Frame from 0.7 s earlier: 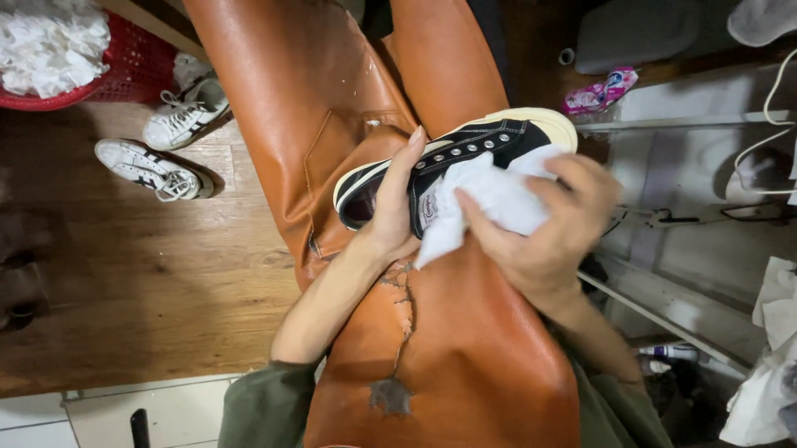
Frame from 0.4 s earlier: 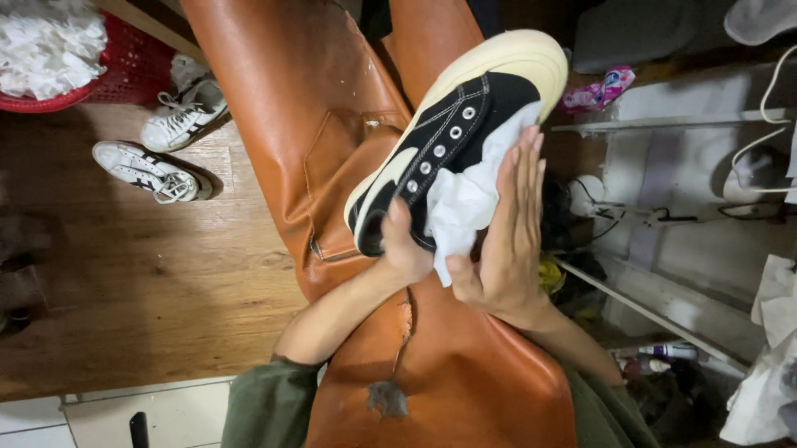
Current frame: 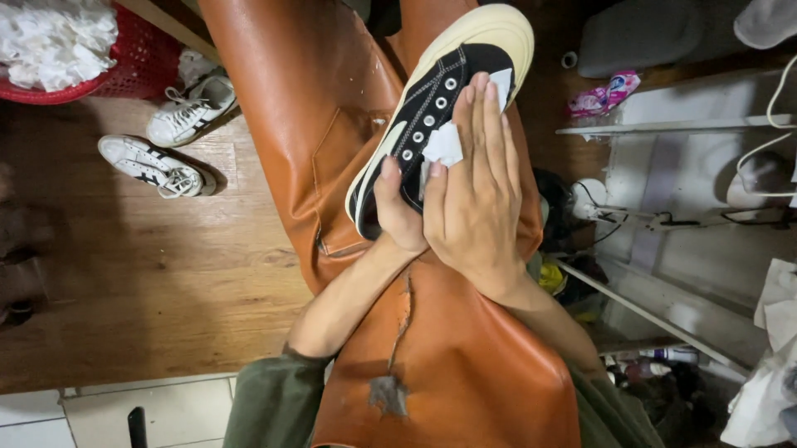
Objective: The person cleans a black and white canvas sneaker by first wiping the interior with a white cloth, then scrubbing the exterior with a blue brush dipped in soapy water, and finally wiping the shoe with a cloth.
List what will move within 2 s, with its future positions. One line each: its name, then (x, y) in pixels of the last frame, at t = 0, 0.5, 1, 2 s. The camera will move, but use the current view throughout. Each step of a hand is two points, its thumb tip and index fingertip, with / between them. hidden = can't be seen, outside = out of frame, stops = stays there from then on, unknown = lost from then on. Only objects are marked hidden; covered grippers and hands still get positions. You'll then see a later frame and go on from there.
black and white canvas sneaker: (442, 118) (433, 107) (424, 105) (434, 98)
white cloth: (453, 139) (430, 141) (422, 131) hidden
left hand: (387, 160)/(430, 107) (371, 131)/(448, 98) (390, 131)/(447, 91) (392, 125)/(438, 88)
right hand: (440, 161)/(465, 91) (400, 171)/(448, 104) (402, 172)/(431, 101) unknown

